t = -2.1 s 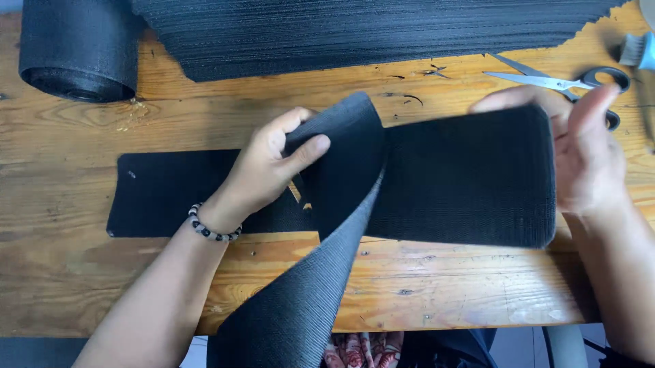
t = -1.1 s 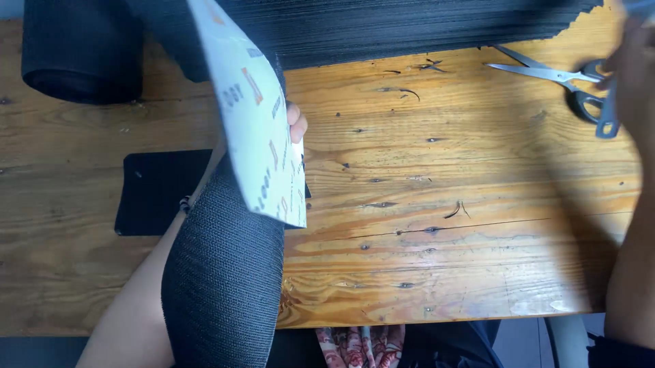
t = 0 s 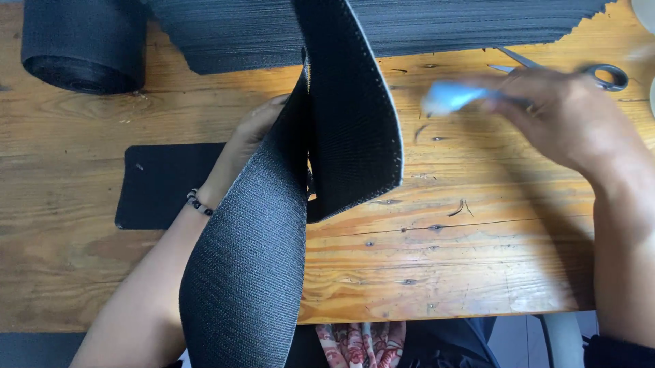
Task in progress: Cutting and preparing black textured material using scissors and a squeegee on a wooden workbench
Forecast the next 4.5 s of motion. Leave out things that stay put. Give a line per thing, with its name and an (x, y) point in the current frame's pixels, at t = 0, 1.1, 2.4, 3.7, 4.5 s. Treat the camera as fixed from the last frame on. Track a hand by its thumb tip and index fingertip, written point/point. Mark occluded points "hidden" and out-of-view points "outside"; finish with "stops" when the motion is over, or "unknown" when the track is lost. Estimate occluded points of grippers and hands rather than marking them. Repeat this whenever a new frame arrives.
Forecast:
plain black flexible textured strip: (251, 261) (245, 263) (244, 268) (248, 268) (314, 270)
light blue handled brush: (476, 97) (415, 132) (467, 161) (513, 101) (507, 70)
left hand: (271, 156)/(279, 140) (293, 121)/(307, 100) (293, 129)/(309, 120) (295, 112)/(295, 126) (335, 147)/(339, 134)
right hand: (492, 99)/(469, 72) (399, 151)/(382, 145) (483, 164)/(451, 154) (527, 123)/(512, 100) (507, 90)/(520, 70)

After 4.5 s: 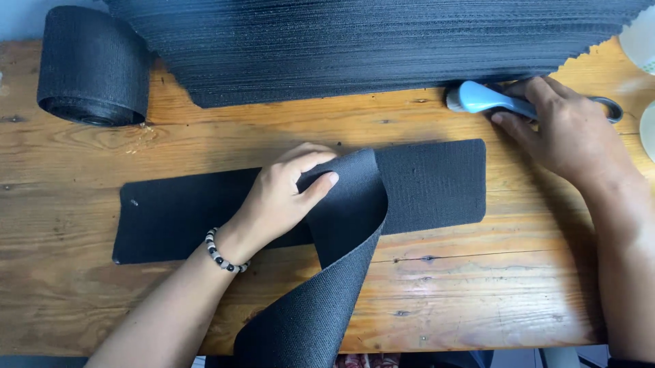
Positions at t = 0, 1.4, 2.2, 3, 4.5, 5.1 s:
plain black flexible textured strip: (312, 296) (274, 264) (353, 244) (402, 216) (316, 211) (364, 152)
light blue handled brush: (501, 101) (527, 139) stops
left hand: (334, 176)/(338, 163) (284, 132)/(285, 124) (302, 144)/(301, 129) (296, 151)/(293, 114) (282, 144)/(265, 97) (292, 153)/(287, 112)
right hand: (502, 120)/(514, 101) (387, 316)/(360, 273) (423, 207)/(420, 196) (518, 160)/(485, 192) (446, 231)/(439, 149) (421, 215)/(428, 156)

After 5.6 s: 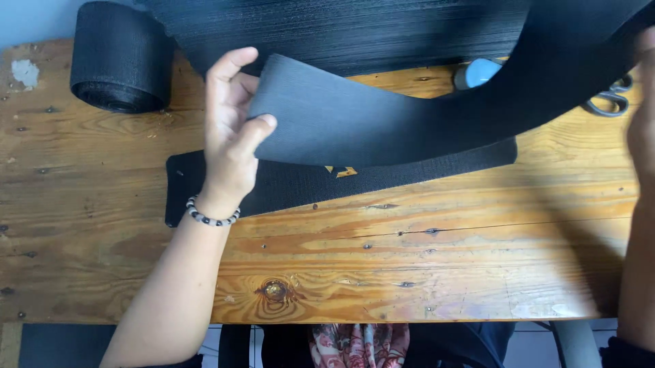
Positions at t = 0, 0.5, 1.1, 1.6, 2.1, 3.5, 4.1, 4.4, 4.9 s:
plain black flexible textured strip: (450, 125) (266, 167) (366, 121) (418, 140) (398, 136) (365, 95) (369, 99) (356, 92) (327, 65)
left hand: (272, 119)/(251, 57) (273, 110)/(266, 71) (274, 138)/(289, 95) (235, 130)/(244, 94) (201, 143)/(188, 82) (119, 93)/(112, 86) (127, 103)/(109, 72) (117, 106)/(100, 62) (97, 88)/(98, 89)

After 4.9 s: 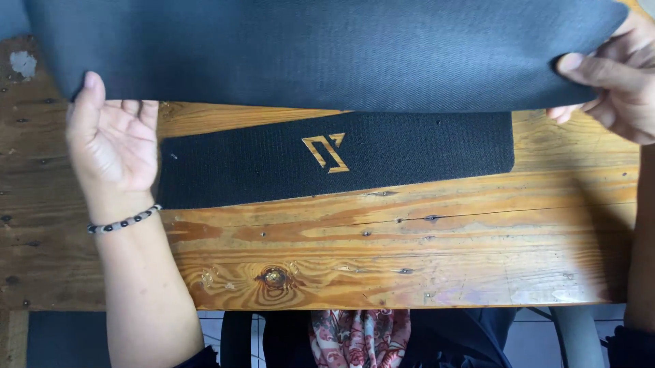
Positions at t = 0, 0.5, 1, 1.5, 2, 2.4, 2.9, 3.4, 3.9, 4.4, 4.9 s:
plain black flexible textured strip: (327, 53) (255, 127) (124, 136) (122, 135) (99, 141) (92, 149) (110, 161) (80, 174) (104, 157) (141, 134) (234, 102)
black strip with logo cutout and white backing: (331, 154) (331, 154) (330, 150) (336, 92) (349, 132) (349, 92) (328, 97) (357, 176) (324, 167) (335, 157) (328, 184)
left hand: (96, 78)/(97, 80) (87, 91)/(90, 73) (75, 116)/(52, 103) (45, 116)/(41, 95) (25, 130)/(30, 103) (6, 117)/(2, 105) outside outside (8, 114)/(22, 105) (14, 102)/(14, 81) (199, 77)/(164, 60)
right hand: (558, 67)/(555, 50) (438, 154)/(435, 135) (429, 161)/(420, 90) (461, 88)/(444, 89) (452, 165)/(415, 150) (487, 67)/(445, 64) (431, 89)/(368, 73) (479, 186)/(442, 189) (407, 165)/(358, 152) (410, 191)/(376, 152) (375, 225)/(358, 181)

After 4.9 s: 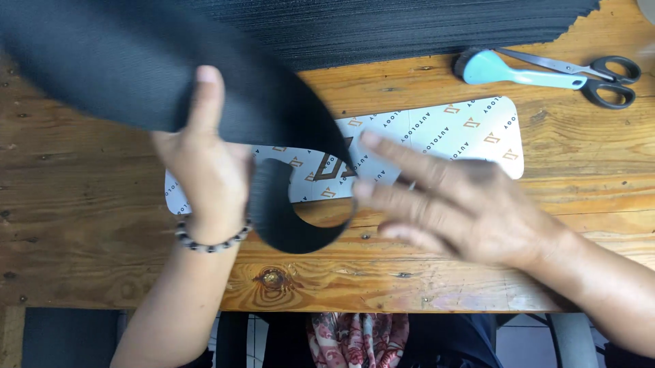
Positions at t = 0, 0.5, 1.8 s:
plain black flexible textured strip: (241, 102) (259, 119) (325, 121)
left hand: (206, 76)/(171, 58) (173, 94)/(145, 69) (159, 125)/(165, 119)
right hand: (380, 229)/(364, 185) (478, 198)/(439, 178) unknown

